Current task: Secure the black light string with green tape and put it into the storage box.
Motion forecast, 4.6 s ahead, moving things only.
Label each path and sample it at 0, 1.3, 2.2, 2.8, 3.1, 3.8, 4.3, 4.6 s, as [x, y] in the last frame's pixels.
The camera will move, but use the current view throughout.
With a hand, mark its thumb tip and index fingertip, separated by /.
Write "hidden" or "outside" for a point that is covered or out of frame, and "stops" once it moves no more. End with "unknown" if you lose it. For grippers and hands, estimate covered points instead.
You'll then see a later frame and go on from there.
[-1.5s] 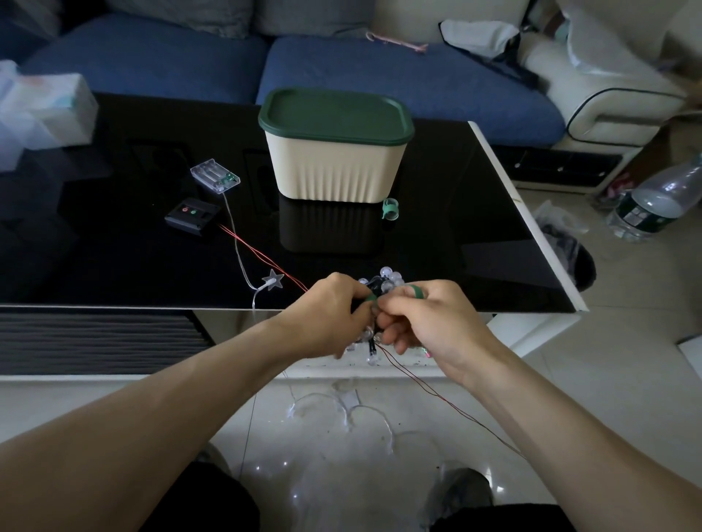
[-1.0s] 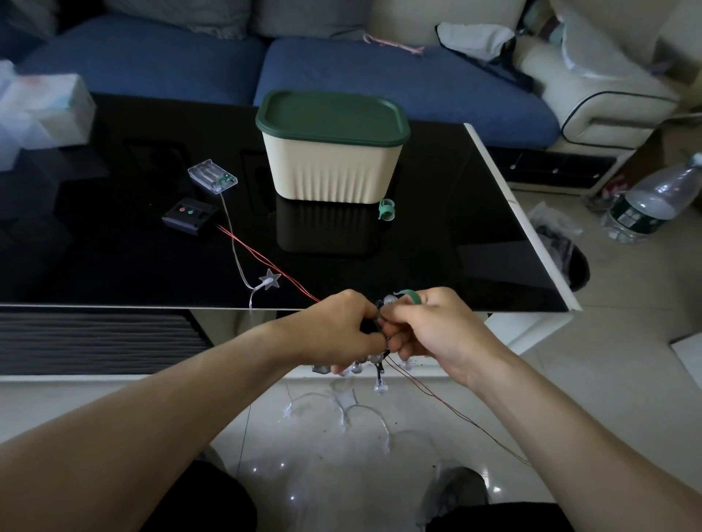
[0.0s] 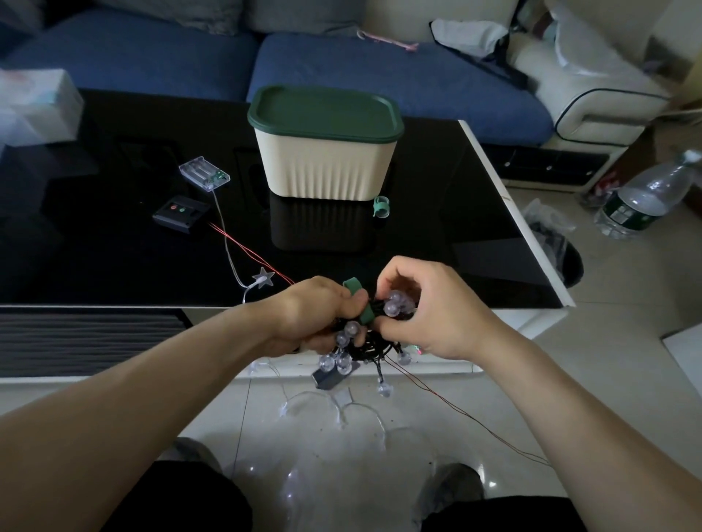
black light string with clear bulbs: [367, 332] [367, 308] [366, 312] [351, 293] [351, 296] [350, 290] [352, 278] [353, 283]
green tape strip: [359, 298] [362, 288] [363, 304] [349, 285] [353, 287] [353, 291] [360, 276] [360, 278]
left hand: [368, 295]/[357, 325] [370, 266]/[359, 298] [360, 293]/[359, 312] [342, 275]/[339, 306] [349, 280]/[345, 306] [345, 273]/[347, 294] [348, 259]/[347, 280] [349, 264]/[347, 285]
right hand: [376, 323]/[381, 302] [367, 300]/[383, 279] [378, 296]/[370, 272] [349, 298]/[350, 289] [349, 298]/[365, 317] [357, 291]/[348, 298] [365, 276]/[374, 285] [366, 278]/[361, 284]

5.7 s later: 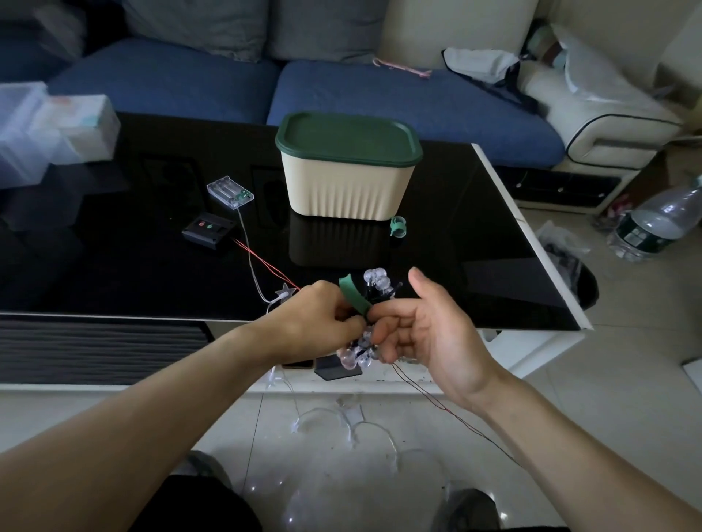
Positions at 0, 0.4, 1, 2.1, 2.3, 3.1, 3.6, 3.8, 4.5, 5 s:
black light string with clear bulbs: [367, 318] [367, 303] [368, 295] [370, 290] [369, 290] [361, 300] [370, 309] [373, 310] [368, 304] [365, 314]
green tape strip: [353, 294] [337, 271] [344, 279] [369, 284] [368, 286] [372, 297] [374, 304] [377, 303] hidden hidden
left hand: [357, 324]/[356, 336] [367, 274]/[337, 314] [375, 285]/[376, 299] [373, 279]/[379, 296] [369, 279]/[369, 291] [358, 292]/[371, 307] [367, 293]/[381, 317] [369, 292]/[379, 316] [372, 285]/[378, 307] [380, 281]/[382, 313]
right hand: [411, 276]/[360, 319] [390, 303]/[364, 306] [370, 299]/[368, 291] [365, 289]/[367, 291] [364, 288]/[367, 292] [368, 324]/[357, 306] [377, 314]/[374, 306] [376, 310]/[390, 322] [385, 312]/[371, 312] [379, 303]/[363, 302]

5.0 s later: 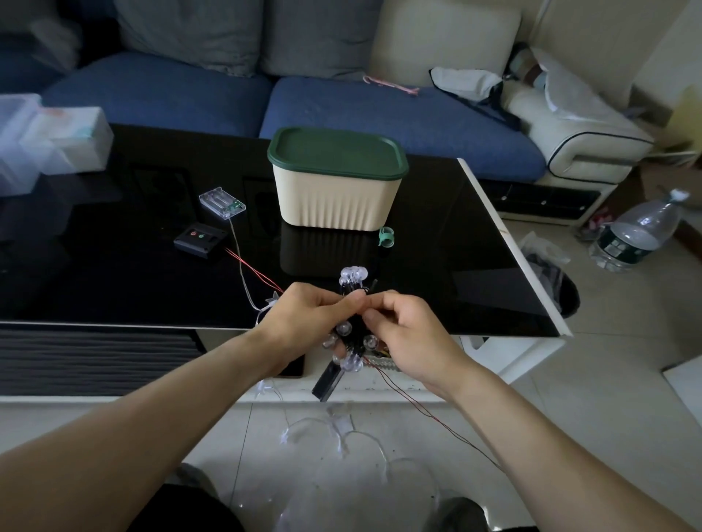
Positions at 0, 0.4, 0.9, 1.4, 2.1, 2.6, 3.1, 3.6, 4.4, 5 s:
black light string with clear bulbs: [352, 320] [356, 322] [371, 331] [373, 312] [424, 277] [442, 249] [433, 231] [435, 245] [447, 244] [450, 251]
green box lid: [338, 152] [338, 152] [338, 152] [338, 152] [338, 152] [338, 152] [340, 153] [344, 172] [350, 207] [357, 199]
cream storage box: [336, 199] [336, 199] [336, 199] [336, 199] [336, 199] [336, 199] [345, 199] [345, 220] [346, 262] [352, 261]
left hand: [366, 288]/[369, 319] [359, 297]/[357, 331] [365, 303]/[355, 338] [360, 323]/[376, 331] [304, 254]/[314, 258] [324, 222]/[325, 202] [313, 184]/[325, 169] [322, 187]/[319, 176] [288, 208]/[286, 212] [294, 192]/[290, 193]
right hand: [365, 310]/[350, 309] [363, 325]/[364, 317] [371, 307]/[383, 344] [366, 301]/[370, 321] [429, 254]/[416, 268] [426, 230]/[437, 259] [423, 222]/[427, 246] [436, 229]/[439, 261] [423, 233]/[428, 246] [440, 231]/[437, 255]

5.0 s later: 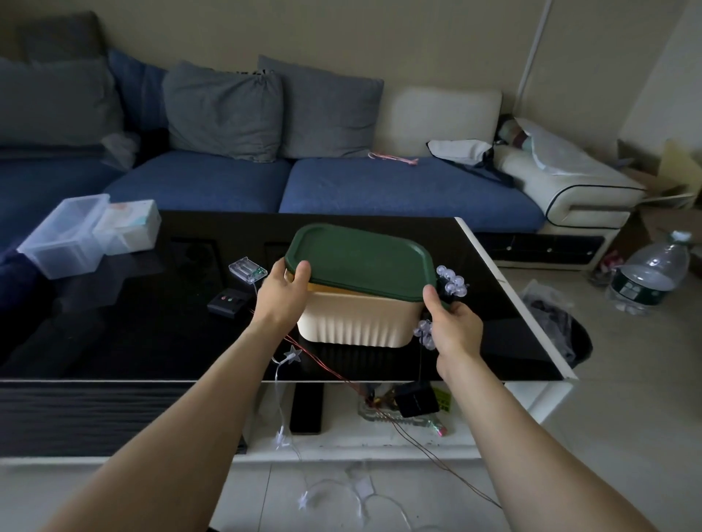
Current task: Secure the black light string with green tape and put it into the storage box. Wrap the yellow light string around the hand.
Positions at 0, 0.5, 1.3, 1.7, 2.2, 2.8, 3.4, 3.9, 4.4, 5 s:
black light string with clear bulbs: [441, 302] [482, 311] [598, 341] [574, 334] [550, 305] [456, 198] [364, 207] [338, 288] hidden hidden
green box lid: [360, 261] [388, 227] [494, 300] [494, 320] [487, 328] stops
cream storage box: [356, 314] [366, 299] [366, 299] [366, 299] [366, 299] [357, 296] [353, 293] [353, 295] [347, 281] [341, 255]
left hand: [306, 260]/[304, 260] [325, 244]/[331, 247] [500, 333]/[487, 324] [519, 350]/[524, 370] [433, 279]/[440, 281] [311, 289]/[307, 281] [312, 286]/[312, 288] [315, 280]/[311, 289] [299, 279]/[296, 267] [268, 326]/[271, 333]
right hand: [430, 285]/[430, 306] [475, 298]/[466, 306] [596, 335]/[589, 336] [572, 331]/[567, 331] [557, 299]/[542, 306] [461, 193]/[454, 198] [363, 207]/[370, 214] [333, 279]/[338, 276] [366, 283]/[364, 278] [315, 316]/[321, 310]

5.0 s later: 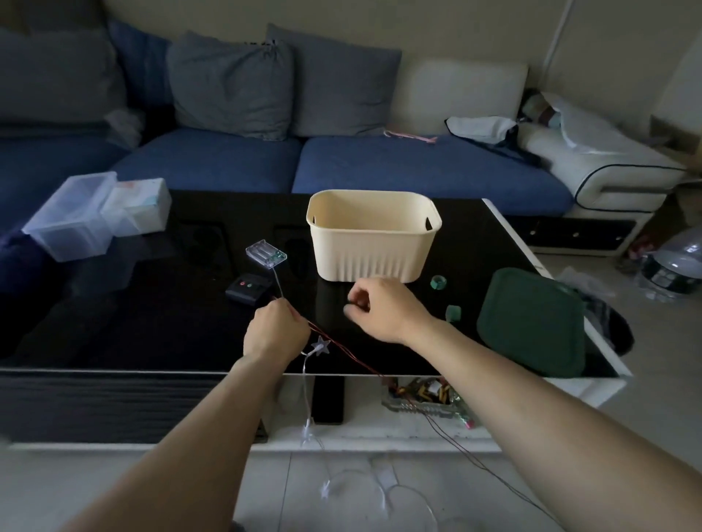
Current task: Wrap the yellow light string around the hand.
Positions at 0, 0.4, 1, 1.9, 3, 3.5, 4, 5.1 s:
red-wire light string with black battery box: [329, 340] [329, 337] [336, 323] [337, 272] [397, 399] [367, 379] [407, 431] [408, 412]
left hand: [293, 315]/[296, 323] [305, 335]/[306, 335] [286, 297]/[296, 294] [296, 270]/[286, 280] [404, 381]/[419, 410] [359, 305]/[385, 306] [418, 336]/[455, 390] [422, 390]/[439, 399]
right hand: [345, 306]/[351, 299] [358, 359]/[369, 364] [373, 344]/[380, 345] [424, 307]/[423, 308] [437, 303]/[450, 316] [401, 384]/[408, 405] [403, 400]/[417, 388] [434, 354]/[442, 353]

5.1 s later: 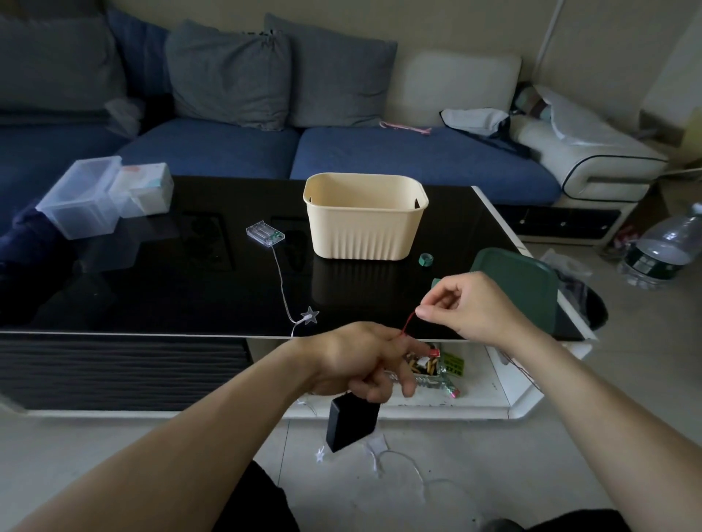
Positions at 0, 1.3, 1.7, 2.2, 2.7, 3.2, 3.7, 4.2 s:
red-wire light string with black battery box: [389, 349] [371, 304] [379, 309] [359, 310] [346, 322] [365, 343] [384, 343] [356, 302]
left hand: [404, 337]/[420, 348] [359, 276]/[363, 296] [374, 281]/[382, 298] [367, 277]/[373, 266] [351, 272]/[350, 276] [384, 304]/[405, 336] [387, 329]/[387, 348] [330, 271]/[317, 287]
right hand: [416, 311]/[423, 310] [381, 288]/[366, 294] [382, 291]/[376, 299] [378, 312]/[372, 328] [402, 348]/[413, 367] [377, 324]/[397, 318] [413, 325]/[406, 319] [416, 306]/[412, 334]

